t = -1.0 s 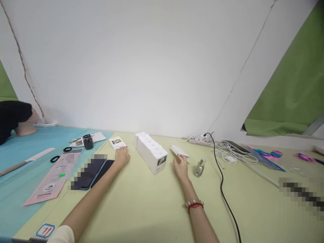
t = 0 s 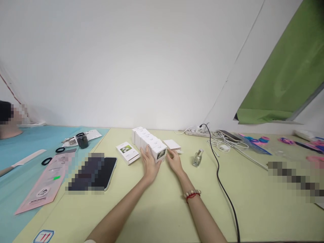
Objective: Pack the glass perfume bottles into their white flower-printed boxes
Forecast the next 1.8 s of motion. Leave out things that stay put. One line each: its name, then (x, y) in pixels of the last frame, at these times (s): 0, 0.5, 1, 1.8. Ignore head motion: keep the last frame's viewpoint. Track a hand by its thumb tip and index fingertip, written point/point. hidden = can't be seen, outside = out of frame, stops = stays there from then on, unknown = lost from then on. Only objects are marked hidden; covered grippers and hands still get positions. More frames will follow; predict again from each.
row of white flower-printed boxes: (150, 144) (148, 141) (146, 136) (144, 137)
white cardboard insert: (173, 146) (173, 146) (177, 144) (151, 173)
left hand: (161, 162)/(148, 147) (161, 154)/(148, 144) (160, 151)/(145, 141) (152, 164)/(154, 160)
right hand: (168, 154)/(167, 150) (168, 155)/(167, 149) (175, 150)/(175, 146) (162, 158)/(162, 159)

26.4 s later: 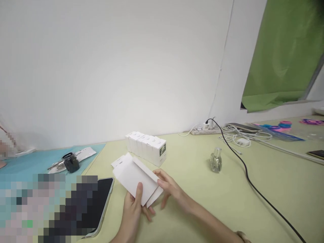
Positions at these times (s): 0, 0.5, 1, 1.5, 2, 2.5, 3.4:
white cardboard insert: (137, 179) (153, 187) (156, 192) (158, 189) (142, 188) (155, 198) (161, 174)
left hand: (143, 183)/(146, 186) (145, 184)/(148, 179) (147, 184)/(150, 179) (153, 190)/(154, 181) (142, 187)/(143, 181) (155, 195)/(159, 187) (136, 178)/(131, 172)
right hand: (157, 181)/(152, 180) (155, 182)/(151, 172) (158, 184)/(148, 179) (156, 184)/(162, 165) (147, 222)/(155, 169) (152, 200)/(143, 191) (158, 181)/(157, 175)

